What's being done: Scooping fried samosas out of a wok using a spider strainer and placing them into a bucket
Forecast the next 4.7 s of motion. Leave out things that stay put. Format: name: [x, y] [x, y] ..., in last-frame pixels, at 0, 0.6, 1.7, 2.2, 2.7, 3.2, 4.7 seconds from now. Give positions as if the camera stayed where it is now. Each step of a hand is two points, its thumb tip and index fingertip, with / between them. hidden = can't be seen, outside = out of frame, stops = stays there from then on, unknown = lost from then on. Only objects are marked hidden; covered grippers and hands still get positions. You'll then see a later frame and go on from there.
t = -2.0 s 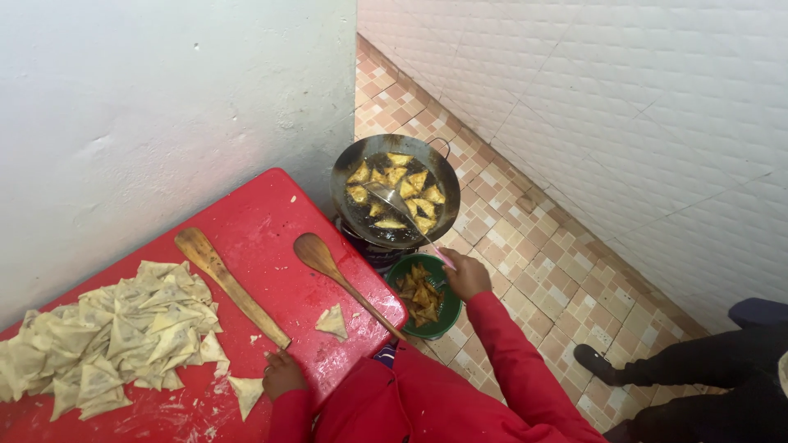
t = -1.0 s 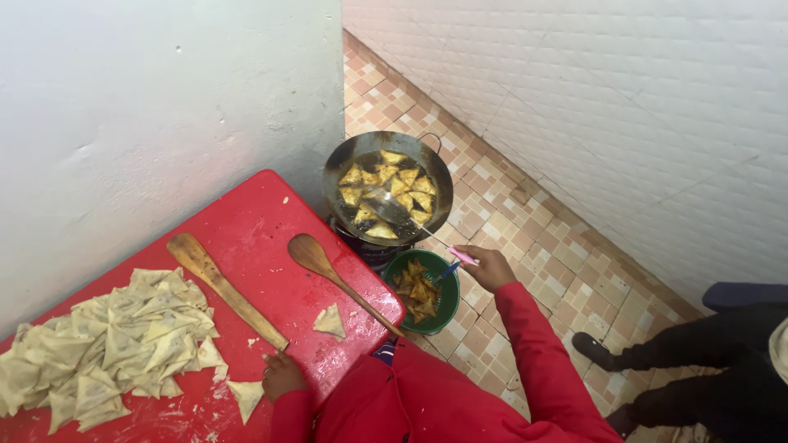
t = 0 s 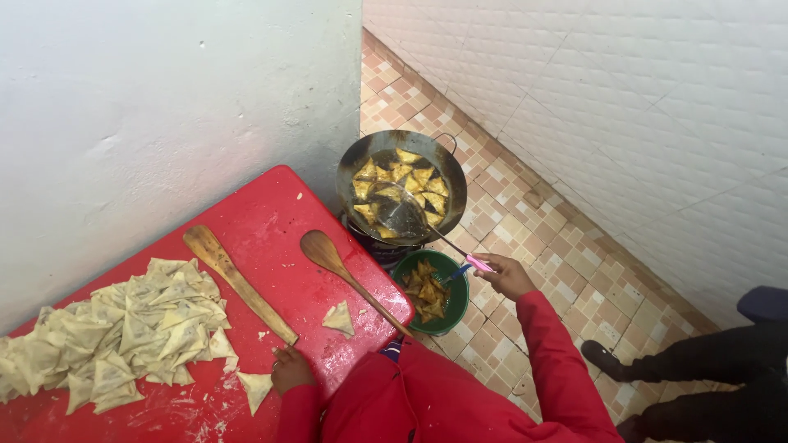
metal spider strainer with pink handle: [433, 231] [422, 197] [412, 216] [439, 215] [424, 214] [424, 196] [428, 224]
left hand: [295, 364]/[283, 341] [292, 365]/[281, 340] [311, 368]/[305, 362] [313, 368]/[305, 363] [312, 369]/[304, 364] [314, 368]/[302, 359] [311, 368]/[301, 353]
right hand: [474, 272]/[471, 254] [456, 253]/[456, 234] [436, 271]/[437, 252] [455, 267]/[459, 247] [444, 267]/[447, 246] [446, 242]/[443, 223] [447, 275]/[448, 253]

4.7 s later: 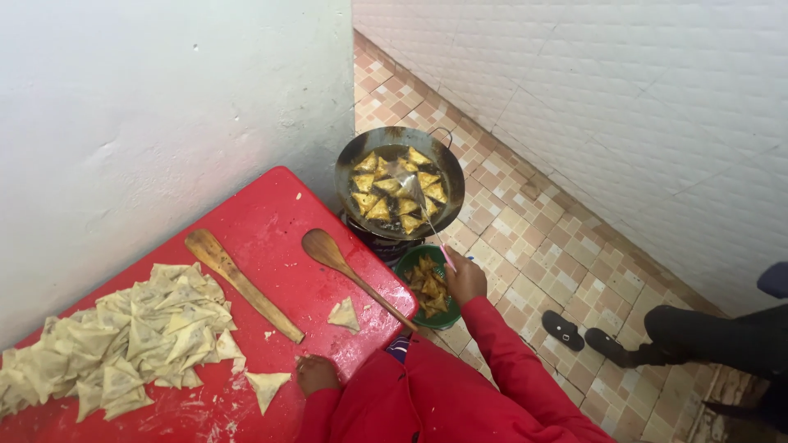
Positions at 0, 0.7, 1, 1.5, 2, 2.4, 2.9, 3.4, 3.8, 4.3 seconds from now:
metal spider strainer with pink handle: [426, 215] [397, 213] [430, 204] [443, 202] [425, 210] [408, 218] [409, 219] [432, 208] [441, 198] [415, 199]
right hand: [447, 265]/[447, 243] [427, 264]/[428, 245] [450, 253]/[451, 231] [460, 249]/[462, 229] [446, 257]/[447, 236] [433, 261]/[434, 242] [434, 261]/[435, 243] [453, 253]/[455, 234] [458, 245]/[459, 225] [439, 246]/[440, 227]

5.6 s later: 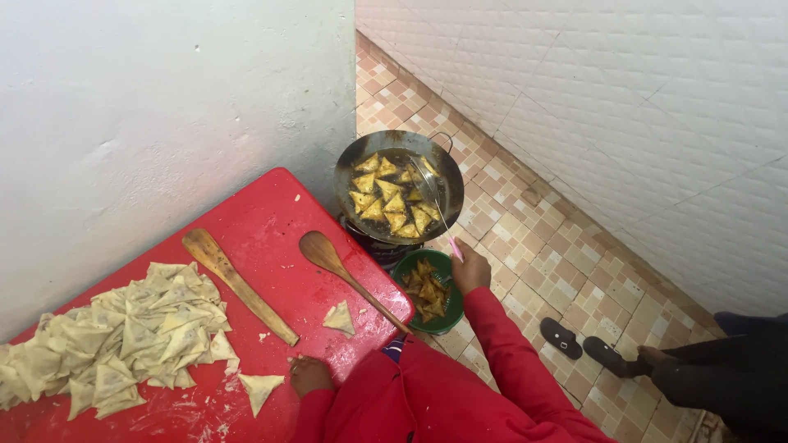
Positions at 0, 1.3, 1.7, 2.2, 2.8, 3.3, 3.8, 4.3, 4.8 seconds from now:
metal spider strainer with pink handle: [436, 206] [416, 220] [431, 219] [426, 213] [410, 196] [433, 205] [425, 203] [402, 224] [425, 213]
right hand: [455, 255]/[457, 238] [438, 264]/[434, 245] [451, 269]/[452, 247] [448, 266]/[449, 245] [430, 240]/[426, 220] [453, 253]/[454, 234] [446, 254]/[442, 239] [428, 272]/[427, 253] [443, 260]/[444, 243]

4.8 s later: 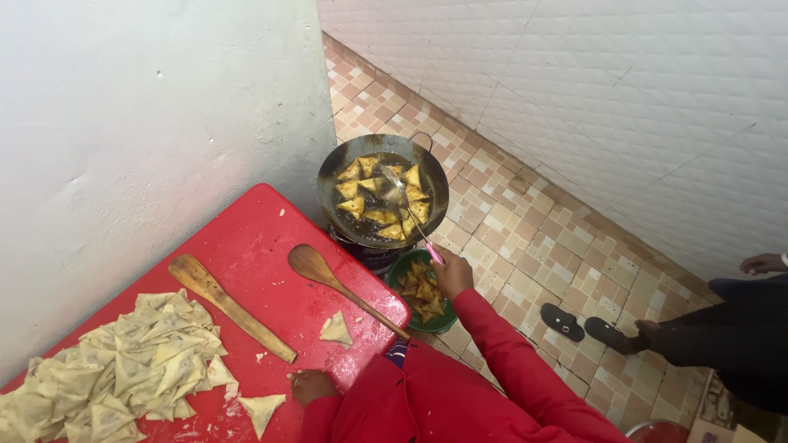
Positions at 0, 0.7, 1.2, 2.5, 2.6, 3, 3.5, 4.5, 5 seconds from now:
metal spider strainer with pink handle: [410, 214] [414, 206] [410, 220] [409, 189] [399, 185] [387, 195] [392, 219] [434, 217] [412, 223]
right hand: [432, 260]/[432, 242] [434, 245]/[433, 228] [436, 273]/[437, 251] [425, 229]/[423, 212] [420, 229]/[417, 210] [409, 239]/[407, 219] [418, 262]/[417, 242] [453, 263]/[453, 243] [435, 267]/[435, 249]

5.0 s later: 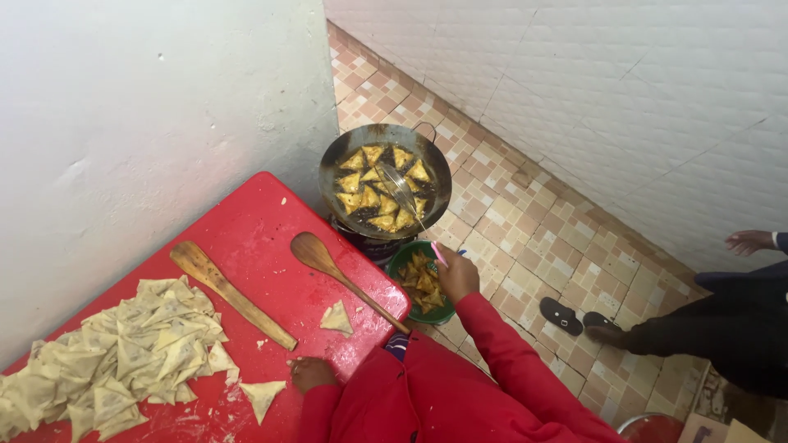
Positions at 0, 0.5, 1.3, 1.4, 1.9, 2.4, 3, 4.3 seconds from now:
metal spider strainer with pink handle: [415, 215] [403, 217] [422, 192] [409, 194] [378, 209] [384, 186] [397, 178] [399, 214]
right hand: [437, 260]/[438, 242] [428, 260]/[428, 241] [440, 234]/[441, 215] [432, 234]/[427, 217] [405, 250]/[405, 231] [407, 224]/[403, 206] [416, 219]/[408, 202] [429, 262]/[426, 242]

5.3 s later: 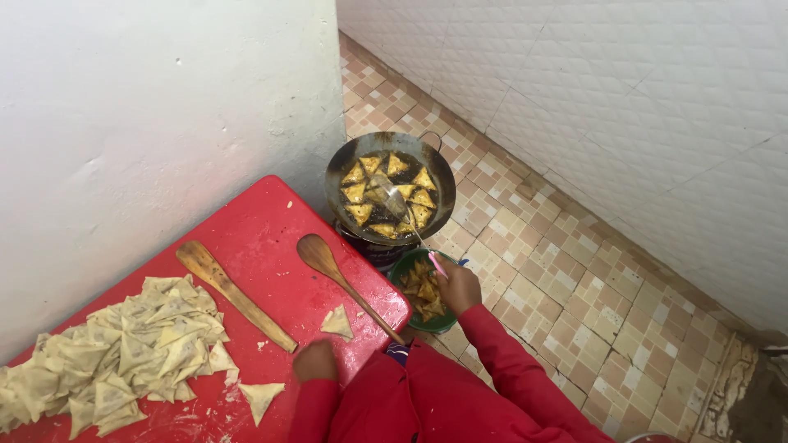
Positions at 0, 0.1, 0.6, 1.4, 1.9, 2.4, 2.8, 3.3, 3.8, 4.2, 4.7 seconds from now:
metal spider strainer with pink handle: [410, 223] [412, 219] [420, 223] [415, 220] [402, 230] [408, 220] [414, 225] [392, 225] [415, 212] [425, 206] [422, 204]
dark wooden spoon: [343, 284] [343, 284] [342, 282] [241, 284] [241, 283] [238, 268] stops
flat wooden spatula: [235, 295] [235, 295] [235, 295] [235, 295] [226, 295] [222, 282] [222, 281] stops
left hand: [326, 360]/[328, 362] [349, 325]/[354, 325] [374, 317]/[375, 317] [281, 343]/[273, 307] [288, 322]/[257, 314] [267, 316]/[250, 306] [272, 321]/[242, 312] [291, 321]/[252, 317] [311, 371]/[287, 354] stops
right hand: [436, 271]/[436, 251] [440, 271]/[437, 252] [445, 277]/[445, 256] [441, 271]/[443, 252] [427, 275]/[428, 256] [434, 273]/[435, 252] [438, 274]/[440, 255] [420, 271]/[416, 252] [438, 257]/[439, 237] [444, 250]/[444, 231] [440, 248]/[439, 231]

